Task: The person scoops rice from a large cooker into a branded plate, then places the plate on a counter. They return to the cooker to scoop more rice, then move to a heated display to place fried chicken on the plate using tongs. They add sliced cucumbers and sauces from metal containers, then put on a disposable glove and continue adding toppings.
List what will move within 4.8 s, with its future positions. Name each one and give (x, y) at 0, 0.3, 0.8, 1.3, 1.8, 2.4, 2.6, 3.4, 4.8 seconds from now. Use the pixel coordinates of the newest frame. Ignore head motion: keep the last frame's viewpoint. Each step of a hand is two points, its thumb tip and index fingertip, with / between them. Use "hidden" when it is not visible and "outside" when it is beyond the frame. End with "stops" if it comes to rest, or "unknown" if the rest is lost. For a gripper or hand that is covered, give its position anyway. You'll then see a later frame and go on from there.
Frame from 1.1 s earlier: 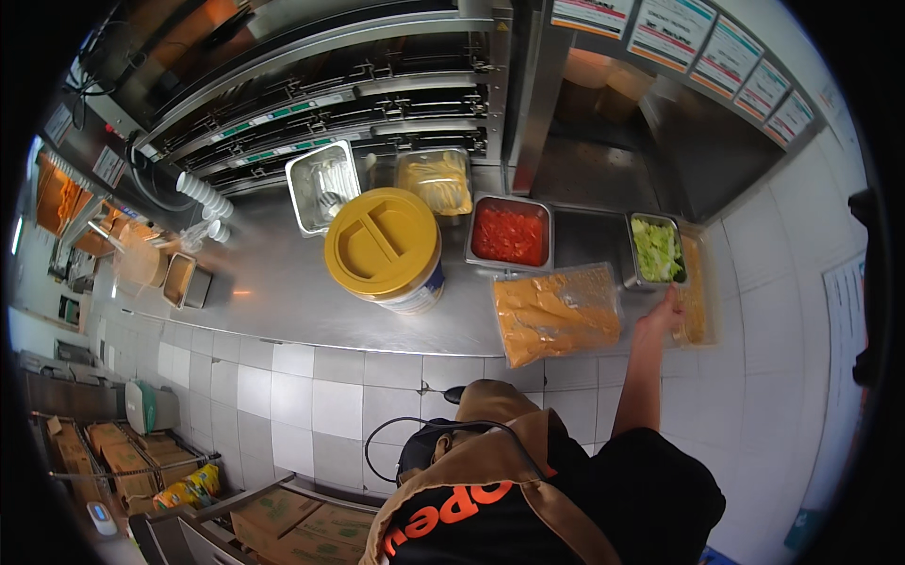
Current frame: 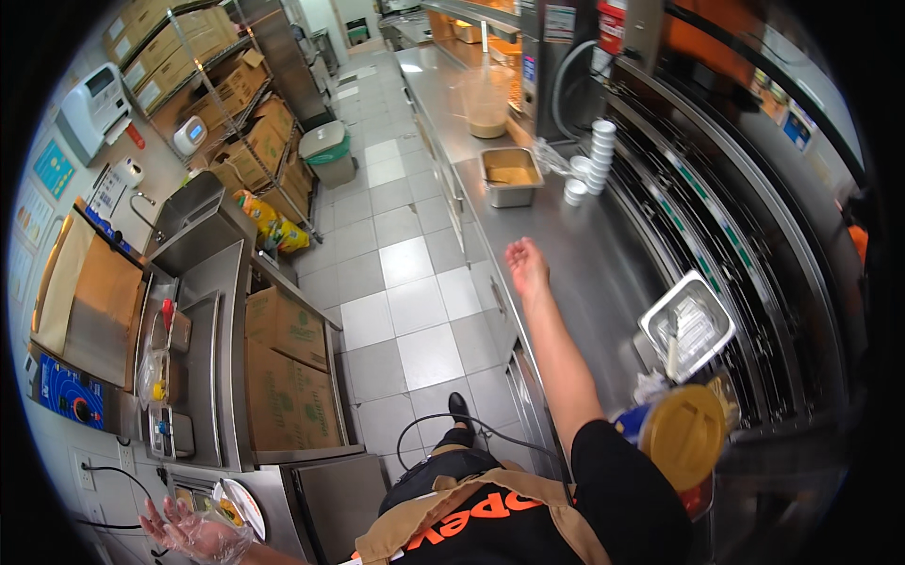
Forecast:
metal pan of orange sauce: (511, 175) (514, 174) (490, 205) (247, 420) (193, 529) (202, 529) (208, 534) (204, 522) (229, 542)
left hand: (164, 517)/(143, 511) (153, 459)/(139, 458) outside unknown
right hand: (526, 238)/(524, 239) (515, 186)/(516, 193) (516, 216)/(510, 212) (272, 392)/(260, 388) (193, 504)/(192, 508) (199, 509)/(196, 509) (202, 513)/(199, 512) (196, 503)/(193, 503) (214, 528)/(210, 525)

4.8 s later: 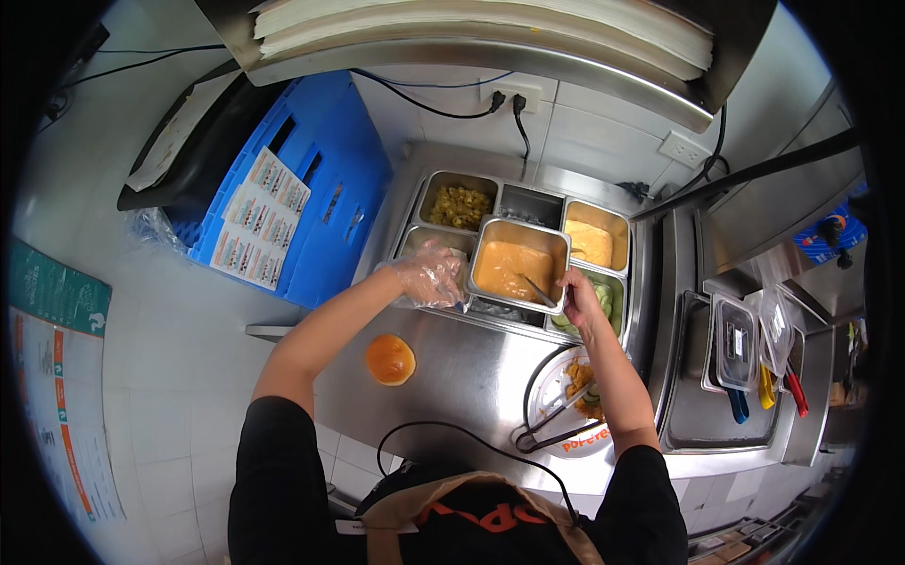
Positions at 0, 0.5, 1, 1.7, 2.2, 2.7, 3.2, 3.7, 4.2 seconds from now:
metal pan of orange sauce: (519, 264) (508, 281) stops
metal mayonnaise spoon: (449, 279) (449, 279) (449, 279) (449, 279) (454, 284) (456, 290) (438, 282) (427, 272) hidden
left hand: (446, 303)/(455, 299) (454, 267)/(456, 253) (468, 269)/(461, 268) (390, 271)/(383, 263) (442, 287)/(448, 274) (450, 287)/(449, 286) (413, 267)/(417, 252) (374, 281)/(369, 266) (434, 276)/(445, 269)
right hand: (558, 281)/(562, 275) (560, 288)/(565, 280) (550, 282)/(560, 282) (492, 219)/(503, 228) (484, 214)/(496, 230) (480, 208)/(490, 224) (481, 213)/(491, 228) (519, 239)/(528, 242) (548, 554)/(545, 552)

